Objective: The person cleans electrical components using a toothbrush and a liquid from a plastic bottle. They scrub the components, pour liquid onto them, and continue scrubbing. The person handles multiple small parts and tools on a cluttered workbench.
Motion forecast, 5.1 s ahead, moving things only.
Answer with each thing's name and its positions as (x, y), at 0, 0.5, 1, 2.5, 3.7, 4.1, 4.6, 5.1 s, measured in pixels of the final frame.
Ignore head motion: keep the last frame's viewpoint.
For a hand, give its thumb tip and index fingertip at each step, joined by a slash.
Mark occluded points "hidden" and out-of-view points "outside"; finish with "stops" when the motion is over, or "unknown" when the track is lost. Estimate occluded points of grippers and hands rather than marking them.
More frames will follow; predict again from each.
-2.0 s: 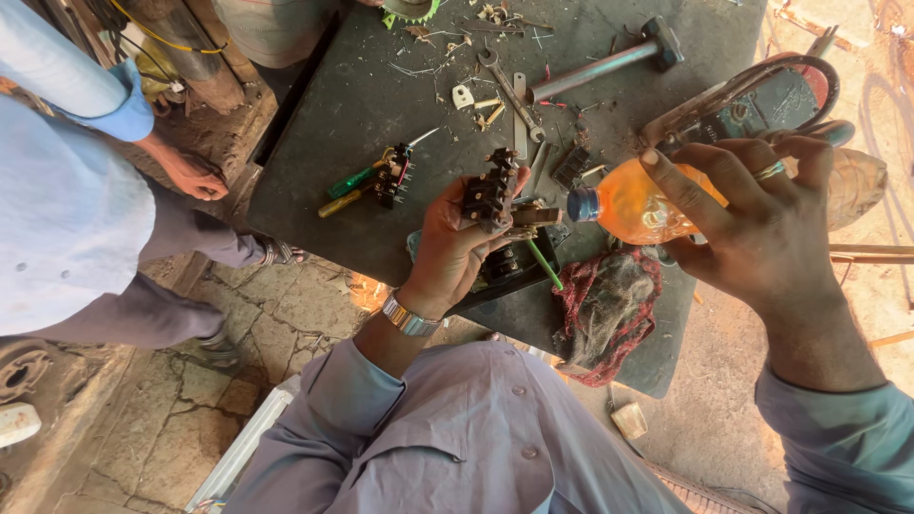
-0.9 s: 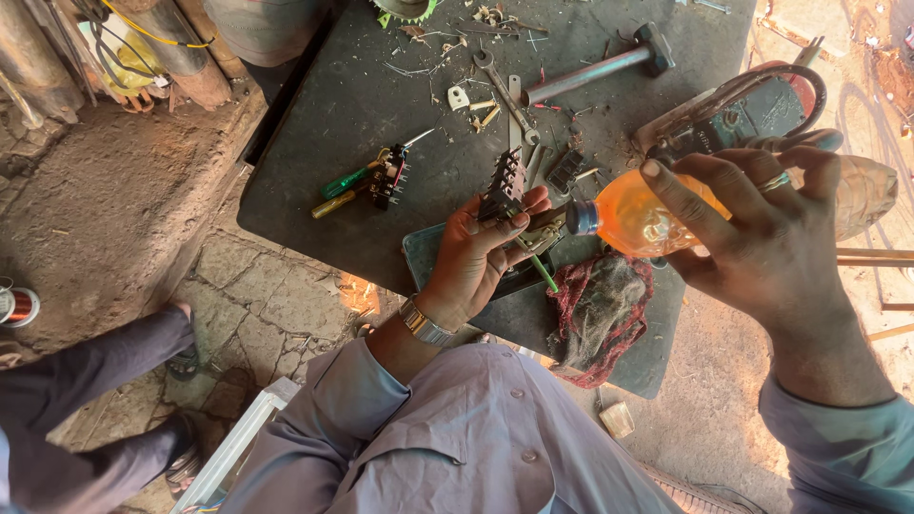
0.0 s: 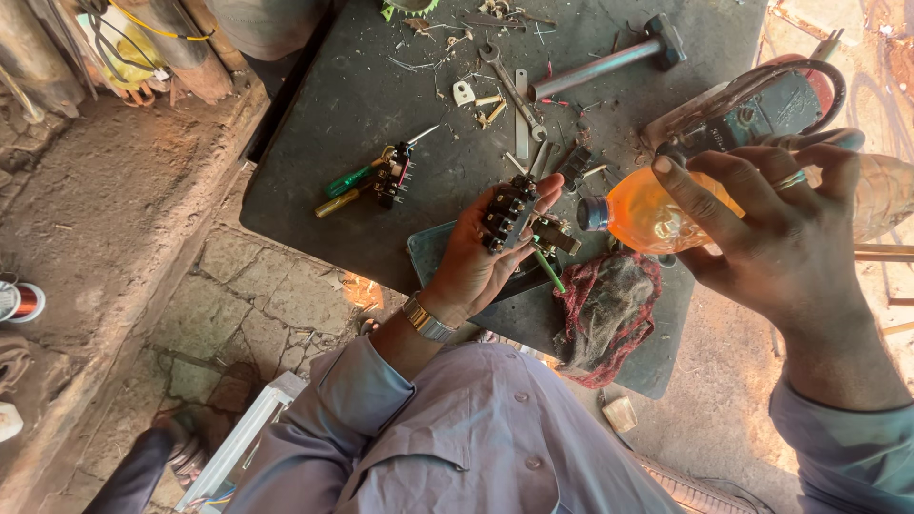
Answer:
plastic bottle with blue cap and orange liquid: (728, 204) (728, 207) (658, 206) (521, 113) (504, 110) stops
black electrical contact block with metal terminals: (510, 214) (511, 231) (531, 235) (523, 218) (520, 241) (487, 220) (494, 227) (499, 250)
green toothbrush: (546, 266) (546, 266) (546, 266) (546, 266) hidden (498, 285) (489, 277) (480, 269)
left hand: (528, 236)/(536, 191) (522, 225)/(530, 208) (509, 247)/(527, 203) (516, 242)/(501, 203) (495, 217)/(495, 206) (442, 180)/(488, 192) (452, 188)/(501, 204) (445, 220)/(462, 213)
right hand: (687, 231)/(658, 166) (684, 231)/(658, 173) (629, 239)/(695, 156) (511, 148)/(555, 95) (554, 292)/(547, 267) (535, 310)/(520, 265) (543, 300)/(533, 255) (532, 320)/(508, 291)

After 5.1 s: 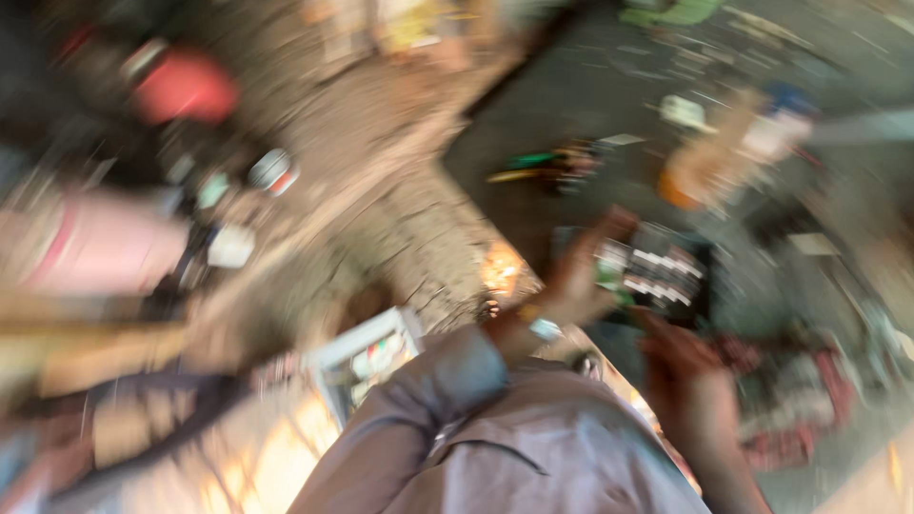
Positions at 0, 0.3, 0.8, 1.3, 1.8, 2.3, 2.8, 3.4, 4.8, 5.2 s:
black electrical contact block with metal terminals: (654, 271) (629, 236) (634, 241) (609, 227) (587, 261) (557, 254) (571, 275) (606, 282) (606, 292) (611, 300)
green toothbrush: (624, 284) (616, 279) (624, 269) (625, 267) (605, 299) (668, 278) (655, 289) (639, 293) (750, 249) (657, 292)
left hand: (614, 219)/(635, 220) (584, 205)/(603, 218) (590, 211)/(606, 228) (559, 213)/(574, 211) (539, 238)/(574, 233) (510, 232)/(530, 218) (545, 236)/(568, 247) (578, 238)/(601, 250) (584, 238)/(603, 256) (593, 243)/(610, 261)
right hand: (647, 349)/(637, 309) (643, 312)/(631, 280) (650, 306)/(637, 280) (659, 293)/(641, 272) (631, 321)/(607, 292) (707, 304)/(680, 278) (697, 299)/(667, 278) (688, 312)/(659, 287) (806, 293)/(796, 272) (724, 314)/(688, 298)

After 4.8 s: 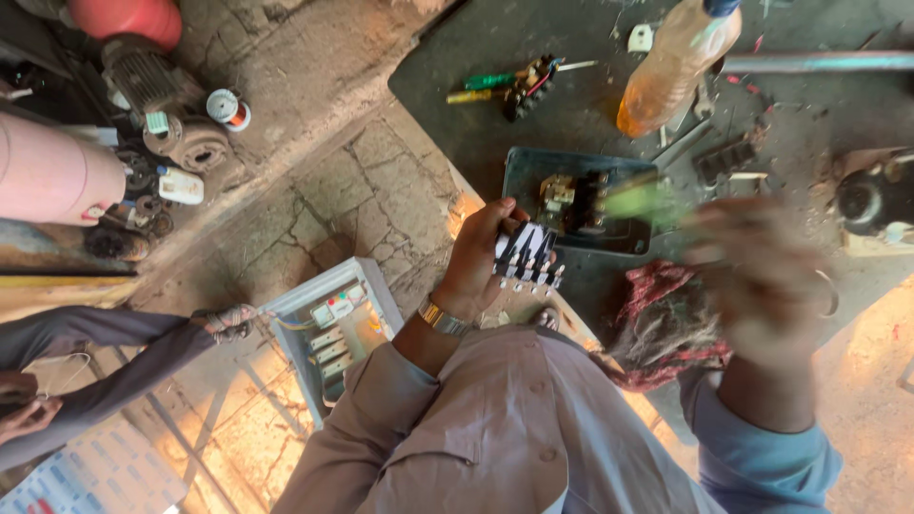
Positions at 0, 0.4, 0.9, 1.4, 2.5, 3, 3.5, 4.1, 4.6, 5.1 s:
black electrical contact block with metal terminals: (527, 257) (532, 264) (522, 256) (514, 250) (514, 256) (516, 253) (505, 254) (518, 257) stops
green toothbrush: (657, 207) (573, 254) (615, 213) (588, 255) (557, 267) (541, 260) (601, 224) (566, 255) (578, 255) (564, 265)
left hand: (506, 200)/(525, 220) (515, 206)/(532, 225) (508, 200)/(526, 222) (497, 196)/(513, 202) (499, 196)/(514, 218) (494, 191)/(512, 212) (501, 197)/(505, 215) (528, 204)/(519, 210) stops
right hand: (705, 251)/(696, 229) (634, 276)/(601, 260) (652, 258)/(627, 237) (631, 270)/(609, 257) (612, 290)/(575, 268) (578, 279)/(562, 264) (651, 254)/(621, 231) (638, 249)/(600, 249) (617, 257)/(594, 255) (622, 256)/(599, 258)

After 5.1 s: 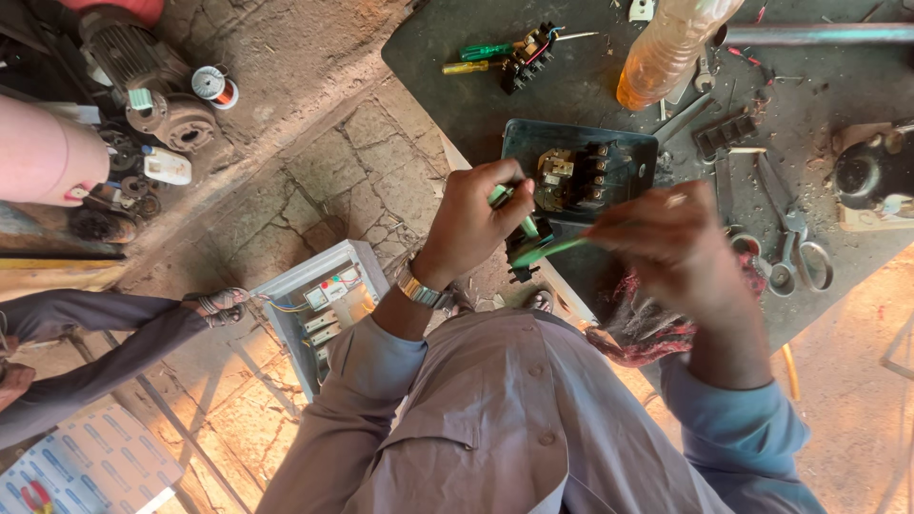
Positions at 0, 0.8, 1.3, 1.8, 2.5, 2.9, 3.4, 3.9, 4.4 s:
black electrical contact block with metal terminals: (526, 243) (515, 228) (501, 205) (546, 196) (551, 230) (544, 208) (515, 184) (524, 201) (512, 198)
green toothbrush: (568, 244) (553, 260) (599, 204) (580, 174) (604, 199) (563, 228) (575, 250) (539, 248) (551, 236)
left hand: (532, 186)/(523, 192) (508, 168)/(501, 184) (471, 166)/(479, 181) (526, 216)/(532, 186) (536, 241)/(517, 245) (534, 224)/(525, 218) (507, 197)/(490, 207) (519, 215)/(507, 204) (518, 205)/(495, 202)
right hand: (628, 233)/(605, 236) (622, 250)/(592, 250) (634, 222)/(623, 202) (589, 221)/(590, 188) (613, 232)/(620, 203) (591, 267)/(579, 237) (601, 273)/(590, 249) (564, 275)/(550, 245) (577, 270)/(564, 244)

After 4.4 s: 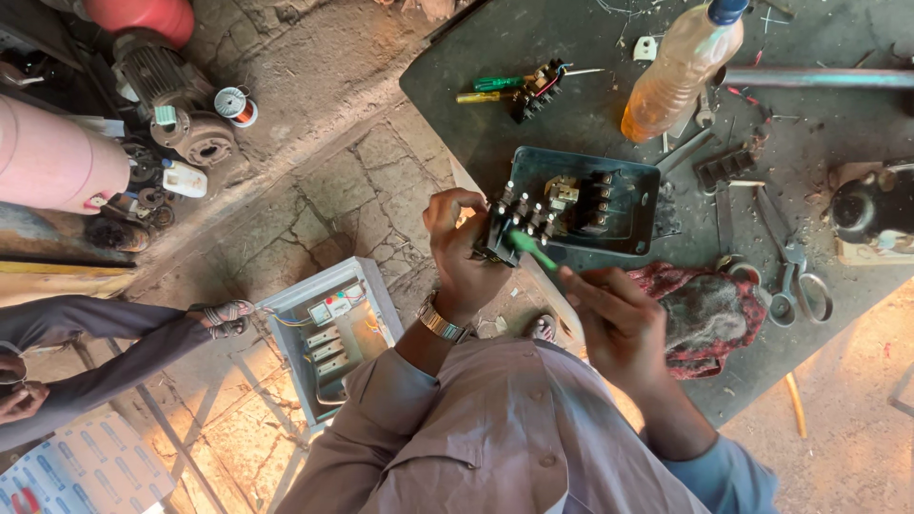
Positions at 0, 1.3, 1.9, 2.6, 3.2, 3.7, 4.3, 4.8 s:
black electrical contact block with metal terminals: (514, 228) (555, 259) (550, 255) (540, 291) (528, 291) (529, 297) stops
green toothbrush: (550, 266) (539, 207) (620, 227) (572, 275) (640, 265) (619, 274) (619, 271) (590, 272)
left hand: (520, 236)/(498, 231) (533, 251)/(517, 255) (538, 263)/(523, 258) (530, 273)/(518, 271) (528, 276)/(518, 269) (524, 278)/(515, 273) stops
right hand: (574, 299)/(562, 274) (583, 238)/(556, 214) (648, 253)/(646, 225) (623, 265)/(604, 263) (667, 258)/(656, 259) (654, 268)/(644, 261) (664, 271)/(643, 260) (622, 270)/(610, 262)

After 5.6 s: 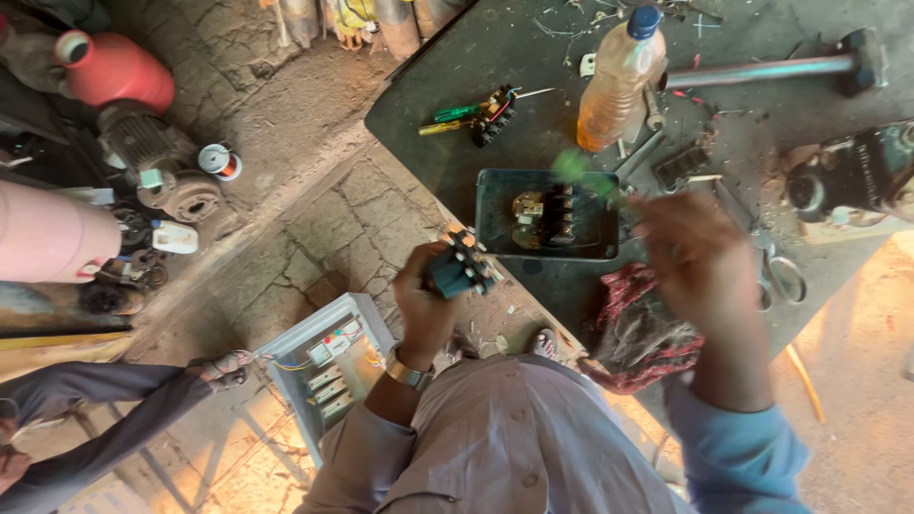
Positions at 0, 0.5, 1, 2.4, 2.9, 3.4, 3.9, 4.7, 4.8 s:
black electrical contact block with metal terminals: (461, 266) (461, 259) (481, 247) (467, 277) (506, 288) (510, 280) (507, 277) (493, 268) (493, 247)
green toothbrush: (611, 190) (586, 249) (690, 100) (812, 138) (569, 285) (547, 294) (578, 262) (629, 236) (633, 234)
left hand: (464, 270)/(454, 252) (461, 267)/(447, 253) (490, 254)/(480, 237) (476, 268)/(465, 236) (529, 280)/(520, 269) (542, 287)/(515, 275) (535, 266)/(507, 270) (510, 268)/(507, 251) (517, 252)/(512, 240)
right hand: (652, 227)/(636, 219) (611, 273)/(606, 247) (707, 151)/(711, 111) (800, 158)/(780, 143) (580, 288)/(586, 254) (556, 291)/(582, 274) (580, 263)/(603, 251) (628, 236)/(665, 228) (642, 231)/(674, 228)

